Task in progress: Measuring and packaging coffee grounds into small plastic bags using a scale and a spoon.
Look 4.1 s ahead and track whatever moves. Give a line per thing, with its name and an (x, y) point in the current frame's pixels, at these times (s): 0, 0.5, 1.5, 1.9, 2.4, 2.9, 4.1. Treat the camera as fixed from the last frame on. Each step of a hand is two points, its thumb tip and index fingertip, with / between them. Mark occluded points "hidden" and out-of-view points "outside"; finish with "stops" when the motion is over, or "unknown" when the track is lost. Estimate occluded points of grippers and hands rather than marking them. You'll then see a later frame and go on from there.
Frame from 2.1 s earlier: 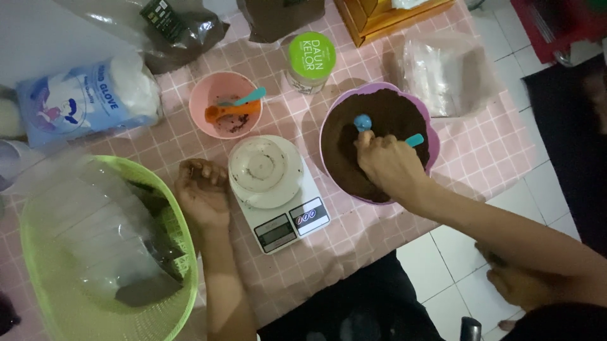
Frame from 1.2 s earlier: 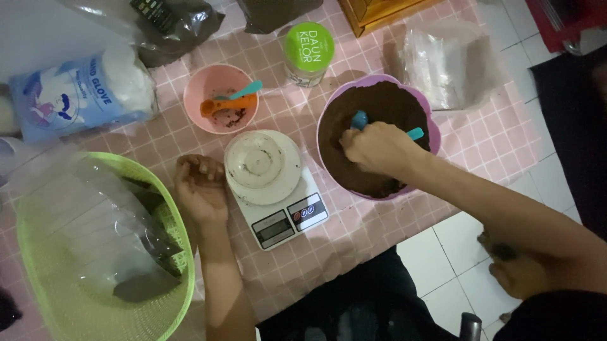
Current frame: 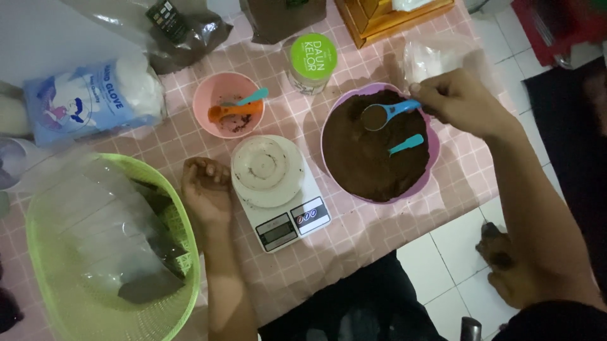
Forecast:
blue measuring scoop: (389, 112) (372, 119) (259, 165) (261, 165) (290, 160) (405, 110) (358, 144)
right hand: (410, 89)/(436, 118) (397, 99)/(413, 133) (280, 179)/(281, 175) (281, 182)/(282, 179) (317, 162)/(318, 176) (421, 120)/(432, 143) (355, 168)/(373, 173)

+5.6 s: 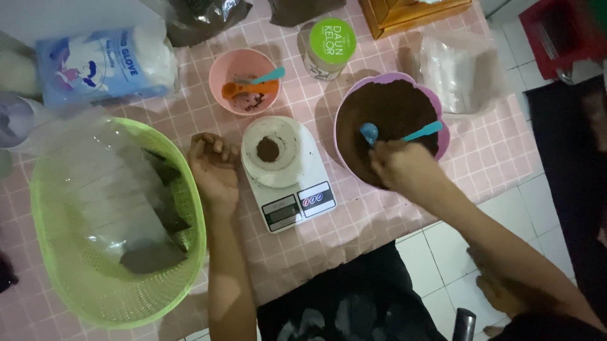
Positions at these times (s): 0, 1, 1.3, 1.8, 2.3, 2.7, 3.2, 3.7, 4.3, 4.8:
blue measuring scoop: (370, 135) (387, 130) (399, 130) (362, 132) (285, 144) (271, 159) (276, 145) (301, 146) (388, 128) (403, 101)
right hand: (372, 155)/(379, 162) (402, 136)/(399, 150) (418, 133)/(412, 146) (388, 137)/(400, 171) (305, 167)/(299, 158) (293, 173)/(290, 168) (295, 163)/(292, 161) (323, 154)/(320, 159) (399, 108)/(414, 114) (391, 111)/(403, 120)

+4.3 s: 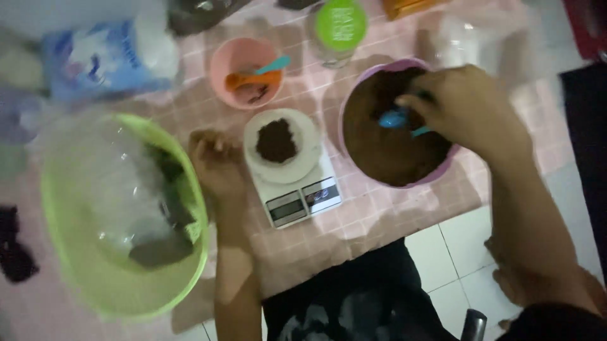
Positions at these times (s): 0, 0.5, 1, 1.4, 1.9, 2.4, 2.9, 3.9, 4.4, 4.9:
blue measuring scoop: (395, 118) (411, 88) stops
small clear plastic bag: hidden hidden hidden (462, 47) (457, 50) (469, 40) (496, 37) (210, 169) (223, 173) (210, 189)
left hand: (208, 141)/(205, 139) (199, 146)/(204, 148) (211, 149)/(214, 152) (215, 149)/(216, 150) (226, 150)/(223, 151) (226, 152)/(223, 152) (227, 156)/(223, 153) (220, 167)/(204, 153) (237, 174)/(208, 167) (247, 184)/(211, 169)
right hand: (406, 97)/(423, 103) (399, 100)/(413, 108) (438, 64)/(442, 61) (456, 58)/(473, 43) (466, 63)/(456, 65) (475, 56)/(483, 39) (515, 17)/(510, 17) (225, 168)/(207, 152) (225, 194)/(208, 164) (227, 188)/(217, 192)

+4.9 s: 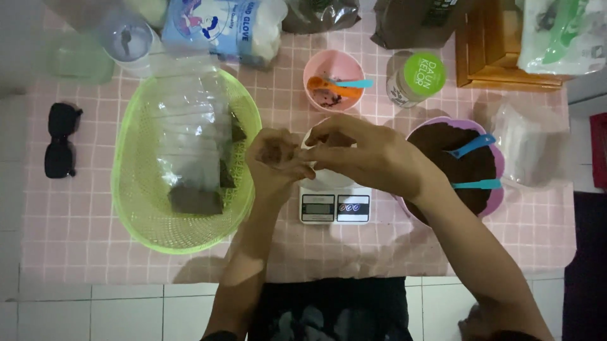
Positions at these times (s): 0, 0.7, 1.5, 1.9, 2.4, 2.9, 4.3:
small clear plastic bag: (292, 158) (314, 195) (317, 189) (325, 194) (321, 173) (328, 181) (318, 183)
left hand: (316, 168)/(291, 143) (258, 181)/(313, 164) (324, 177)/(316, 169) (308, 179)/(306, 180) (312, 201)/(343, 125) (331, 216)/(354, 160) (334, 213)/(346, 167)
right hand: (317, 161)/(310, 160) (321, 166)/(321, 166) (324, 195)/(325, 183) (359, 217)/(359, 210) (333, 184)/(328, 178) (347, 192)/(346, 194) (424, 181)/(422, 184)

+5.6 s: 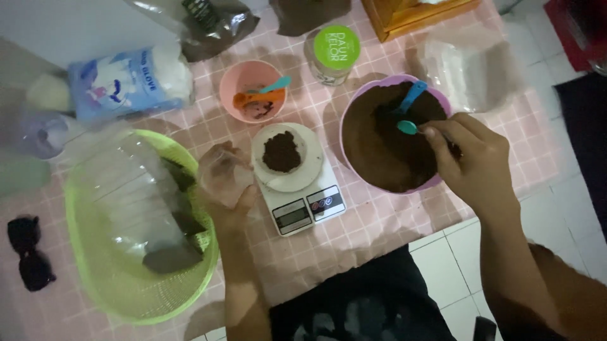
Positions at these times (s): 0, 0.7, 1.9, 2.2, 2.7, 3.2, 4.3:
small teal spoon: (422, 132) (301, 131) (267, 160) (280, 144) (274, 154) (297, 161) (292, 159)
small clear plastic bag: (225, 176) (235, 164) (254, 169) (253, 170) (248, 163) (251, 162) (258, 169)
left hand: (255, 188)/(224, 152) (259, 164)/(232, 138) (275, 171)/(245, 139) (269, 172)/(241, 141) (265, 167)/(239, 136) (266, 173)/(241, 137) (275, 176)/(251, 140)
right hand: (424, 126)/(422, 129) (310, 118)/(305, 127) (284, 144)/(278, 153) (303, 130)/(292, 139) (291, 158)/(286, 156) (301, 160)/(298, 159) (308, 158)/(297, 158)

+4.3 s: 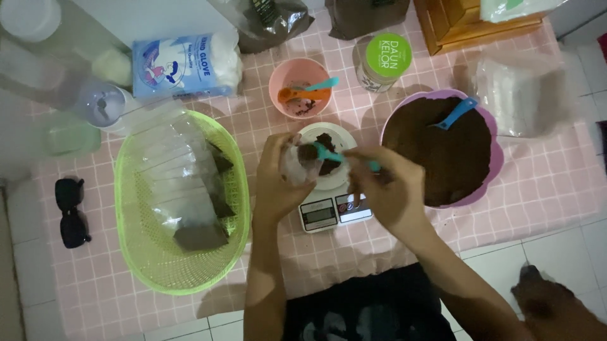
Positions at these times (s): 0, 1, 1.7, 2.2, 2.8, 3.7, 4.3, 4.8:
small teal spoon: (341, 158) (340, 160) (325, 160) (346, 149) (340, 168) (362, 161) (343, 157) (325, 163)
left hand: (315, 173)/(298, 135) (313, 161)/(296, 136) (314, 163)/(301, 140) (314, 165)/(299, 139) (307, 162)/(296, 137) (313, 167)/(297, 134) (306, 166)/(292, 136) (313, 166)/(301, 140)
right hand: (354, 160)/(344, 158) (342, 163)/(338, 158) (339, 170)/(336, 164) (349, 166)/(344, 161) (346, 173)/(342, 168) (370, 161)/(361, 155) (350, 160)/(349, 158) (340, 174)/(337, 172)

